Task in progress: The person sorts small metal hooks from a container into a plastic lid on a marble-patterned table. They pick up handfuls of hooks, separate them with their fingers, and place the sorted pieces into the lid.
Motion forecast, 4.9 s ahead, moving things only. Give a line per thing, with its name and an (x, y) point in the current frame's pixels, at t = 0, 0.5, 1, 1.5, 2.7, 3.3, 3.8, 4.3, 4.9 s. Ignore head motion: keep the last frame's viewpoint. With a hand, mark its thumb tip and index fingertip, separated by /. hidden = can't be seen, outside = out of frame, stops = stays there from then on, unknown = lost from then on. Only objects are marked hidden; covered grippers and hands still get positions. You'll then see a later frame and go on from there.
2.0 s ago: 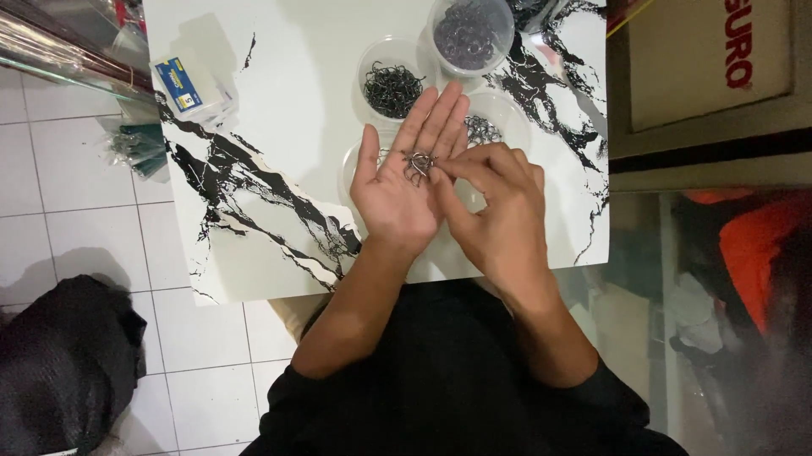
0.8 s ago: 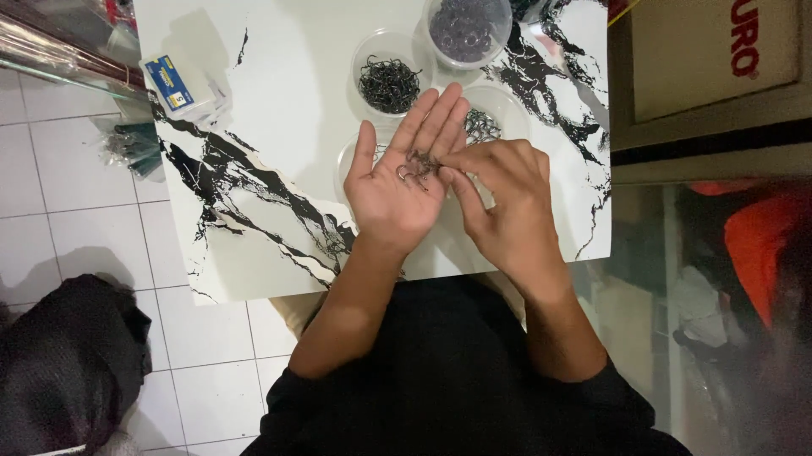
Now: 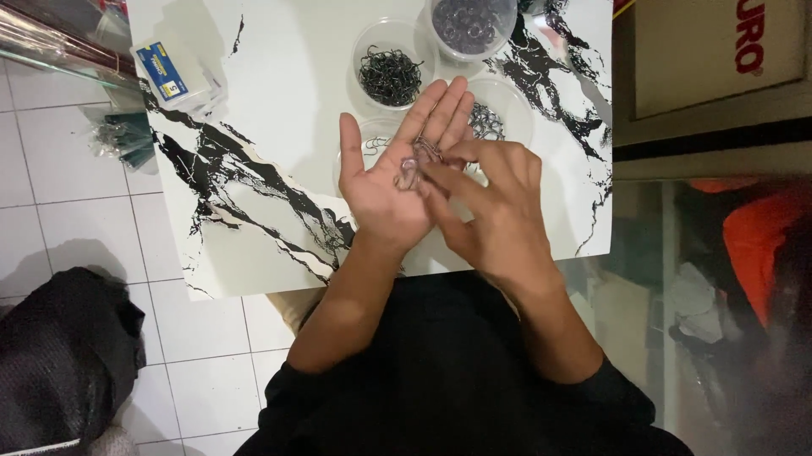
bunch of metal fishing hooks: (412, 168) (405, 181) (406, 182) (400, 179) (407, 182) stops
right hand: (423, 186)/(422, 160) (427, 187)/(422, 166) (432, 178)/(432, 155) (447, 188)/(448, 169) (433, 173)/(430, 162) (492, 149)/(504, 126) (427, 175)/(429, 166) (461, 165)/(462, 159) (452, 172)/(446, 142)

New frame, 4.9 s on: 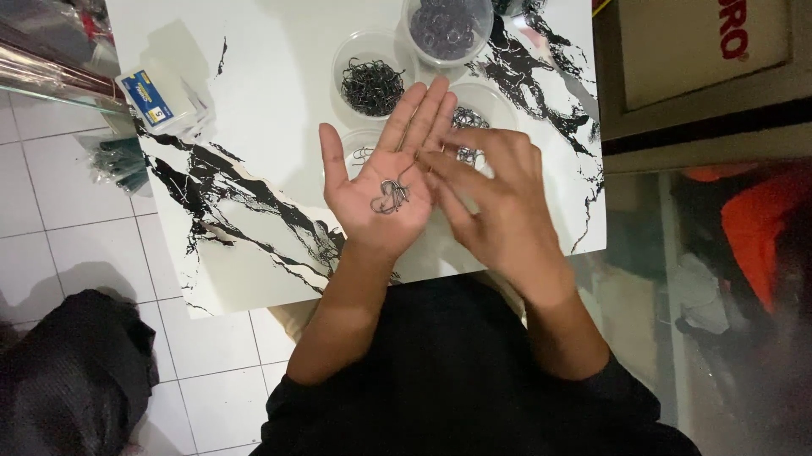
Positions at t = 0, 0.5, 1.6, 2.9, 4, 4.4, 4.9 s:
bunch of metal fishing hooks: (391, 195) (388, 196) (323, 208) (389, 183) (405, 184) (405, 186) (398, 188)
left hand: (326, 123)/(423, 87) (327, 124)/(418, 85) (249, 153)/(332, 98) (325, 120)/(411, 77) (332, 117)/(417, 76) (331, 120)/(417, 79) (328, 121)/(410, 77)
right hand: (432, 178)/(423, 150) (468, 163)/(471, 160) (343, 201)/(340, 197) (477, 144)/(483, 120) (429, 169)/(428, 155) (431, 167)/(439, 145) (467, 144)/(476, 137)

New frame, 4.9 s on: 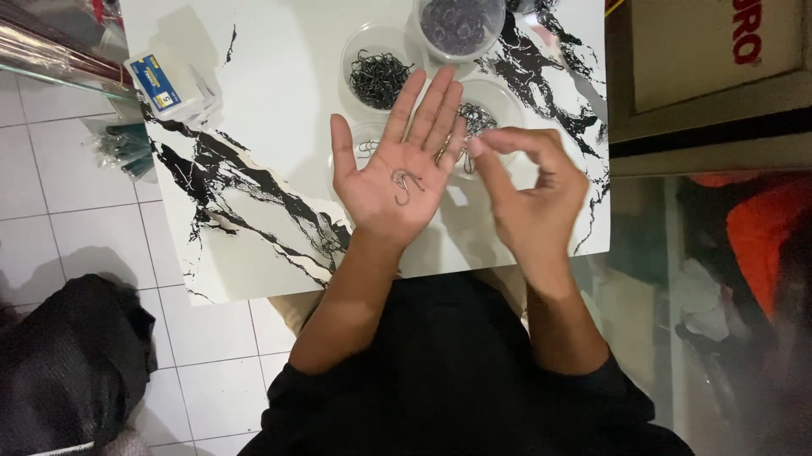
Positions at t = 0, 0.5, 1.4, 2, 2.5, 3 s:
bunch of metal fishing hooks: (405, 185) (405, 185) (404, 178) (409, 182) (385, 175) (388, 179)
single metal fishing hook: hidden hidden (401, 161) (409, 158) (468, 163) hidden
left hand: (337, 115)/(421, 74) (333, 116)/(416, 69) (332, 115)/(412, 70) (337, 116)/(416, 66) (355, 113)/(386, 66) (351, 118)/(389, 68)
right hand: (475, 143)/(485, 136) (422, 183)/(426, 165) (422, 183)/(424, 175) (422, 176)/(420, 162) (455, 169)/(453, 150) (405, 199)/(402, 180)

